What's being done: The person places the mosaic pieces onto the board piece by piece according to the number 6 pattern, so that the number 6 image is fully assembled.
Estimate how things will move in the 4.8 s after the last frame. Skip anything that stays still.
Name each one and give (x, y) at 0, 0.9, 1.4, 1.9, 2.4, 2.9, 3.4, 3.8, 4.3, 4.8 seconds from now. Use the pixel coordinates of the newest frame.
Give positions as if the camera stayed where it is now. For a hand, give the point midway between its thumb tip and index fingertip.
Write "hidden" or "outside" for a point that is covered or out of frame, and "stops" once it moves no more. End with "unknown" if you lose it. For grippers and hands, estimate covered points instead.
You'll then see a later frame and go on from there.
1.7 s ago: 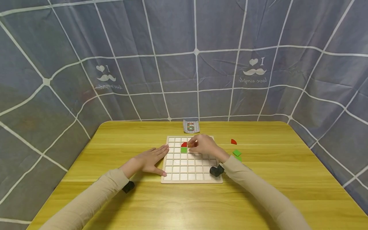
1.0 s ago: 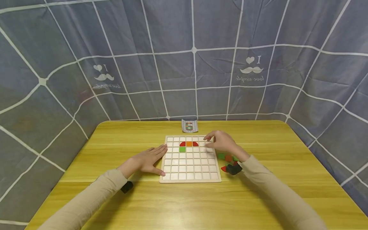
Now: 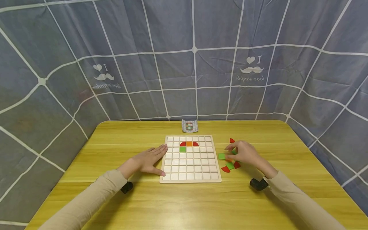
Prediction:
orange square tile: (228, 157) (228, 157) (228, 157) (228, 156) (223, 153) (212, 151) (200, 150) (192, 151) (185, 153) (183, 155)
right hand: (223, 155) (226, 159) (227, 159) (226, 158) (221, 156) (209, 154) (197, 153) (189, 153) (182, 154) (180, 156)

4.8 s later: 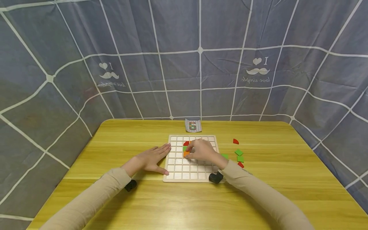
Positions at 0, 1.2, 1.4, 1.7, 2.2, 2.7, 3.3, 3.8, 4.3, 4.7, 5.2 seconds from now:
green square tile: (225, 157) (225, 157) (225, 157) (225, 157) (225, 157) (225, 157) (225, 156) (225, 156) (225, 155) (222, 151) (213, 149)
right hand: (184, 155) (187, 154) (191, 153) (197, 151) (210, 150) (219, 154) (223, 158) (224, 158) (224, 156) (220, 153) (212, 150)

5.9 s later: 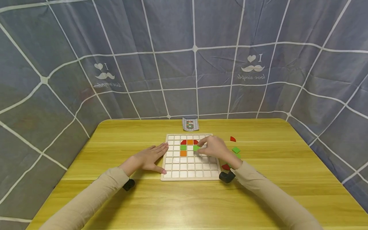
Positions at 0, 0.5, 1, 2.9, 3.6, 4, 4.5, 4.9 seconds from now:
green square tile: (196, 148) (191, 151) stops
right hand: (195, 150) (190, 153) (189, 154) (220, 144) (228, 139) stops

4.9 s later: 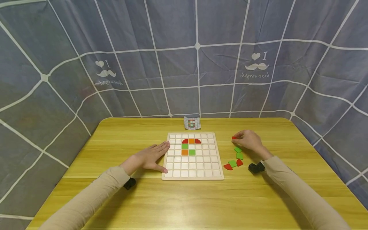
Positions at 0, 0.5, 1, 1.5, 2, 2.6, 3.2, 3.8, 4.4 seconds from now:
red quarter-circle tile: (234, 138) (230, 140) (224, 143) (216, 146) (207, 148) (201, 150) (199, 152) stops
right hand: (232, 139) (227, 141) (220, 145) (212, 149) (204, 150) (197, 153) (195, 154) (196, 154) (208, 151)

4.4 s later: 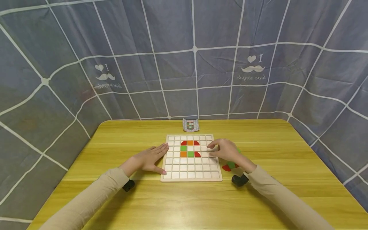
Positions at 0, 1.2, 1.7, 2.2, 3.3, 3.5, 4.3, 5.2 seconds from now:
green square tile: (236, 151) (236, 151) (236, 151) (235, 149) (229, 149) (227, 150) (214, 153) (202, 158)
right hand: (206, 152) (234, 151) (236, 150) (234, 150) (230, 150) (227, 151) (214, 154) (202, 159)

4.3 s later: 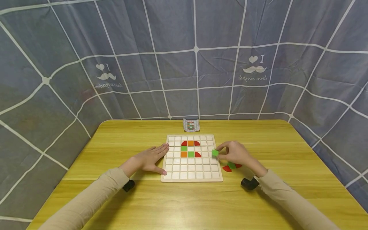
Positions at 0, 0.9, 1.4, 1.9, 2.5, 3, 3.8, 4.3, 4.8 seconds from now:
green square tile: (215, 153) (203, 158) (200, 160) stops
right hand: (215, 154) (202, 159) (200, 161) (198, 162) (199, 162) (207, 159) (226, 161) (234, 166) (237, 166)

